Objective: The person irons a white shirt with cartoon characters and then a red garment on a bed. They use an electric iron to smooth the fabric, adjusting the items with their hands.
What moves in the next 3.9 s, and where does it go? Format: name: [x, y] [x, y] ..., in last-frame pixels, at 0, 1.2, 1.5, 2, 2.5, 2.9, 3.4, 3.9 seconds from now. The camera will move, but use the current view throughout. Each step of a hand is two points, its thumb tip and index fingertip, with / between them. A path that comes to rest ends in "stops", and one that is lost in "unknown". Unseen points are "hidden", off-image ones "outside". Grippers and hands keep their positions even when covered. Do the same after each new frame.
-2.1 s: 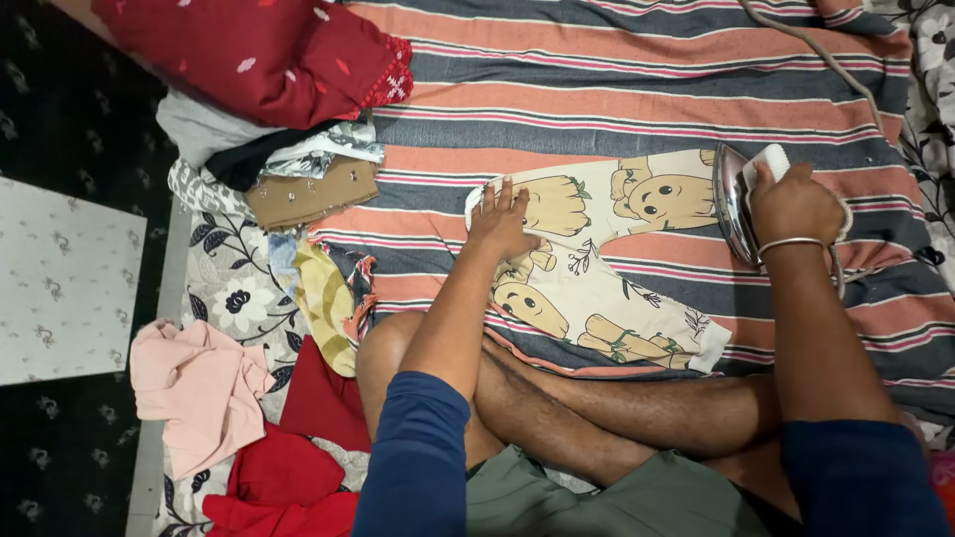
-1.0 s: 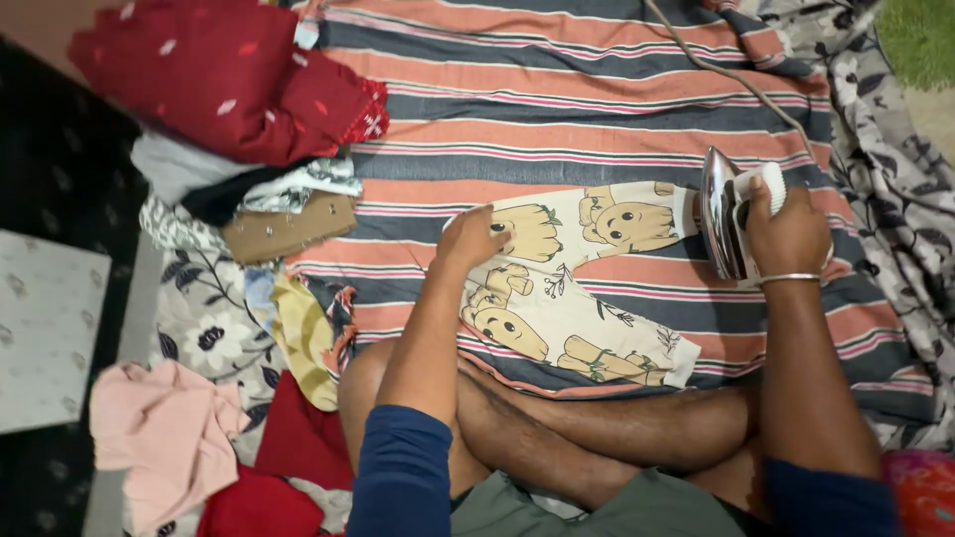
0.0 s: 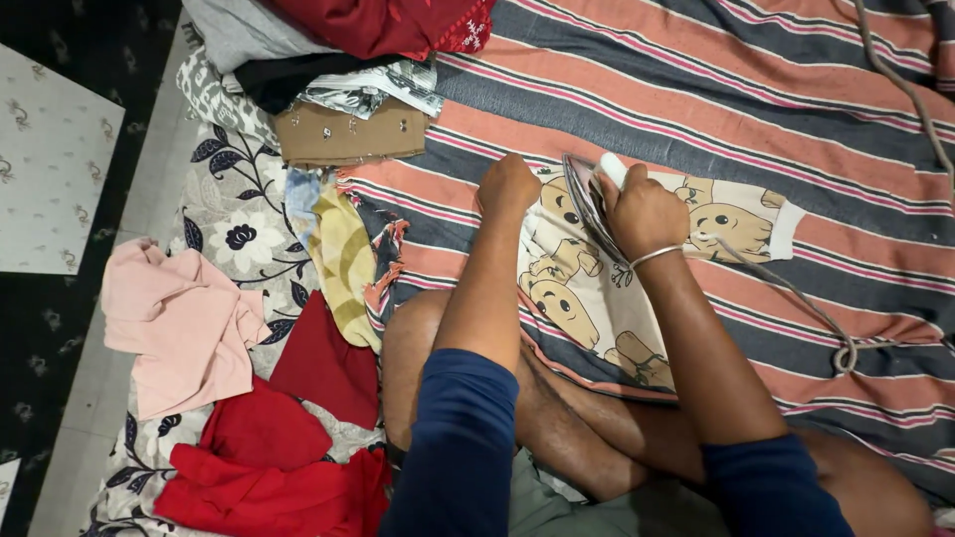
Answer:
chrome electric iron with white handle: [597, 203] [732, 248] [749, 257] [769, 274] [821, 287] [804, 277] [686, 266] [655, 253]
white cartoon-print baby pants: [604, 264] [639, 276] [639, 278] [636, 281] [638, 282] [635, 280] [628, 279] [618, 276]
left hand: [526, 181]/[518, 172] [531, 193]/[526, 182] [524, 195]/[521, 183] [523, 199]/[518, 194] [525, 198]/[517, 189] [544, 191]/[525, 175] [536, 189]/[524, 174] [520, 188]/[517, 182]
right hand: [600, 180]/[633, 188] [752, 224]/[782, 240] [772, 232]/[800, 252] [794, 251]/[826, 269] [855, 262]/[879, 291] [820, 260]/[855, 267] [692, 265]/[711, 247] [648, 255]/[684, 242]

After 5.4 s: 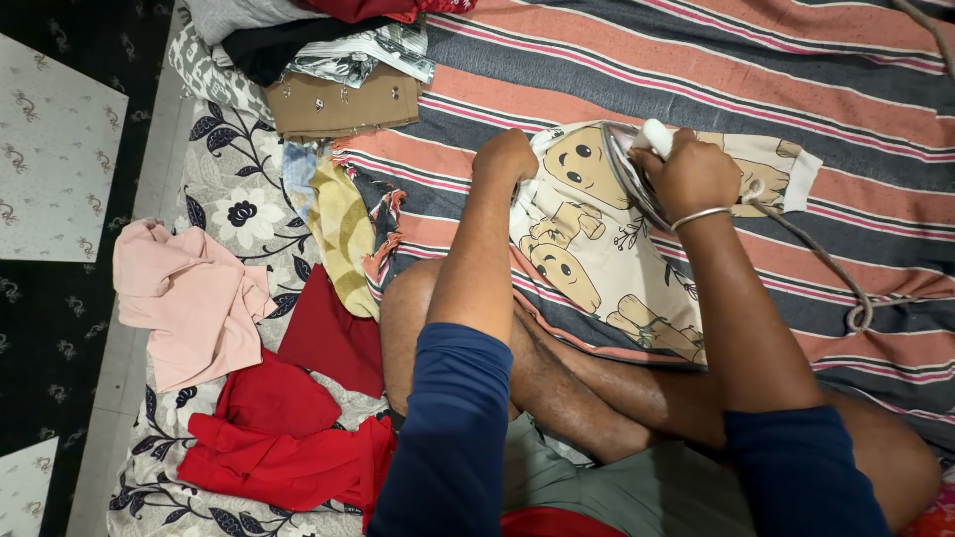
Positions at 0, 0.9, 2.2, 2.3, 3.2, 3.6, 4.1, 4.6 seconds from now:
chrome electric iron with white handle: [639, 169] [787, 248] [823, 234] [806, 235] [785, 208] [697, 191] [702, 185] [752, 196]
white cartoon-print baby pants: [624, 231] [657, 233] stops
left hand: [522, 167]/[519, 159] [619, 188]/[619, 158] [619, 204]/[606, 143] [622, 208]/[608, 146] [618, 220]/[610, 145] stops
right hand: [631, 155]/[675, 152] [796, 236]/[822, 236] [820, 225]/[849, 222] [805, 231]/[830, 225] [803, 205]/[836, 208] [704, 181]/[733, 189] [710, 167]/[742, 176] [767, 174]/[798, 184]

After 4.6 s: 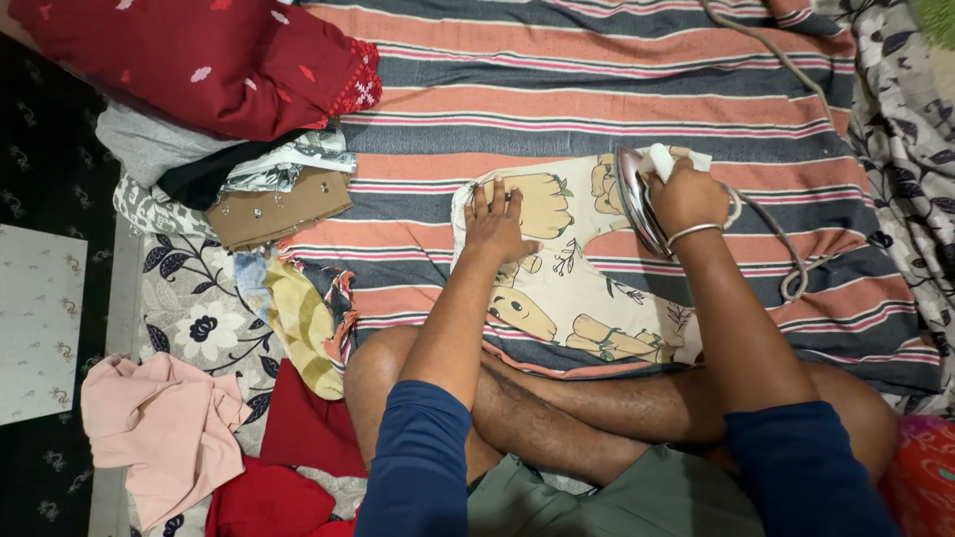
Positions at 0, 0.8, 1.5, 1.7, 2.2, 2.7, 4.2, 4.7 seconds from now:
chrome electric iron with white handle: [646, 197] [704, 212] [718, 192] [722, 191] [799, 154] [800, 165] [793, 163] [782, 170]
white cartoon-print baby pants: [571, 254] [571, 254] [571, 254] [571, 254] [571, 254] [571, 254] [560, 254] [503, 215]
left hand: [540, 249]/[516, 187] [537, 247]/[512, 184] [532, 246]/[507, 184] [531, 245]/[505, 184] [518, 233]/[498, 184] [592, 307]/[582, 276] [500, 185]/[475, 184] [424, 118]/[399, 112]
right hand: [651, 177]/[679, 177] [704, 201]/[734, 201] [729, 176]/[756, 175] [734, 176]/[760, 173] [817, 154]/[835, 145] [820, 160]/[839, 150] [808, 165]/[826, 155] [795, 169]/[816, 167]

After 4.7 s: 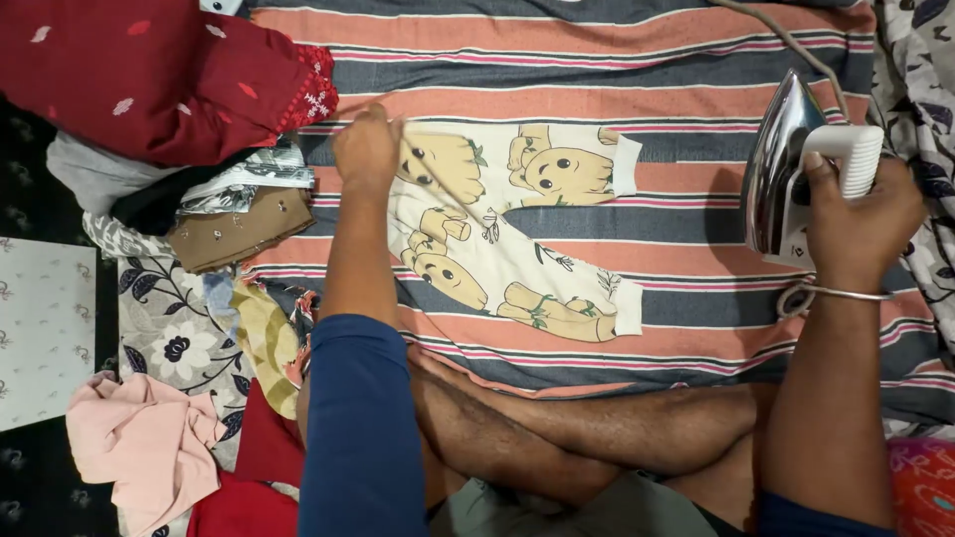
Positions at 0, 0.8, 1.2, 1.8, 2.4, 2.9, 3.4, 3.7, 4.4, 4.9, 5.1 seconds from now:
chrome electric iron with white handle: [798, 176] [800, 172] [807, 174] [755, 201] [840, 209] [842, 200] [807, 202] [767, 209] [631, 269] [623, 265] [605, 284]
white cartoon-print baby pants: [492, 221] [489, 224] [506, 222] [529, 217] [527, 223] [544, 225] [544, 214] [547, 210] [533, 206] [528, 220] [530, 219]
left hand: [404, 123]/[379, 118] [623, 163]/[625, 133] [665, 133]/[663, 123] [531, 266]/[536, 233] [645, 344]/[641, 324] [720, 317]/[707, 309] [543, 270]/[537, 245] [430, 224]/[408, 221] [422, 247]/[405, 251] [448, 240]/[429, 230] [447, 248]/[435, 237]
right hand: [814, 176]/[842, 173] [814, 172]/[836, 168] [821, 174]/[845, 164] [774, 200]/[806, 197] [856, 215]/[884, 209] [861, 204]/[891, 199] [819, 196]/[831, 191] [773, 199]/[791, 194] [636, 272]/[654, 246] [620, 258]/[646, 239] [610, 292]/[627, 270]

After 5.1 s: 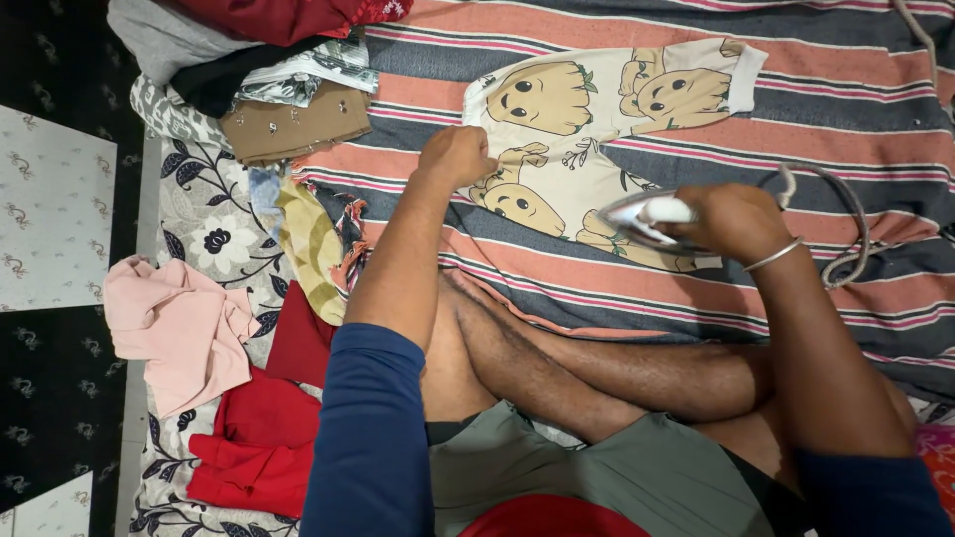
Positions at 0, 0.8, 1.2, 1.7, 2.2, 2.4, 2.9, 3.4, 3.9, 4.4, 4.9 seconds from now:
chrome electric iron with white handle: [657, 222] [635, 239] [639, 208] [611, 237] [634, 214] [615, 239] [636, 214] [648, 200] [632, 226] [686, 212] [669, 230]
left hand: [494, 170]/[481, 158] [515, 160]/[499, 153] [517, 199]/[508, 178] [504, 180]/[493, 151] stops
right hand: [663, 230]/[680, 210] [643, 253]/[650, 225] [639, 209]/[662, 190] [611, 247]/[636, 224] [634, 216]/[654, 197] [619, 252]/[629, 229] [633, 215]/[660, 196] [642, 194]/[674, 180] [634, 234]/[654, 208] [689, 222]/[713, 204] [675, 242]/[688, 225]

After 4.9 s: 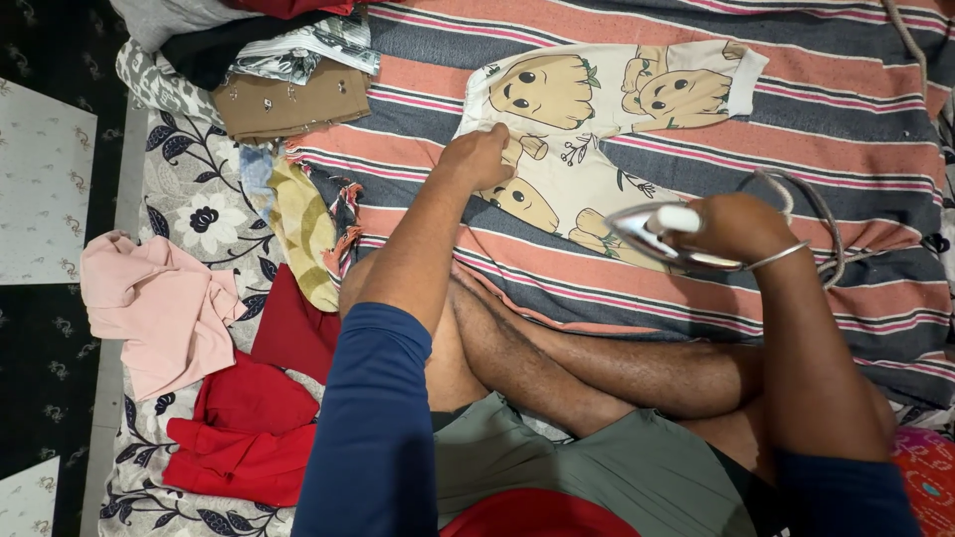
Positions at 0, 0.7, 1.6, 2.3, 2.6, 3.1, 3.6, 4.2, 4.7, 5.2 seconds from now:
chrome electric iron with white handle: [666, 233] [640, 243] [594, 204] [524, 172] [549, 165] [595, 174] [645, 192] [709, 216] [705, 206] [692, 217]
white cartoon-print baby pants: [585, 145] [588, 147] [588, 139] [590, 131] [598, 126] [588, 127] [590, 132] [591, 133] [589, 141] [589, 141]
left hand: [511, 176]/[501, 144] [512, 172]/[500, 141] [452, 147]/[450, 141] [447, 146]/[447, 140] [448, 143]/[448, 138] [448, 142]/[449, 137] [447, 141]/[447, 133] [448, 142]/[446, 137] [752, 362]/[743, 322] [762, 383]/[730, 350]
right hand: [671, 245]/[684, 229] [642, 256]/[658, 233] [584, 205]/[619, 188] [514, 165]/[549, 155] [541, 157]/[572, 152] [583, 163]/[627, 161] [633, 179]/[673, 180] [703, 203]/[727, 203] [706, 211]/[720, 204] [689, 215]/[708, 203]

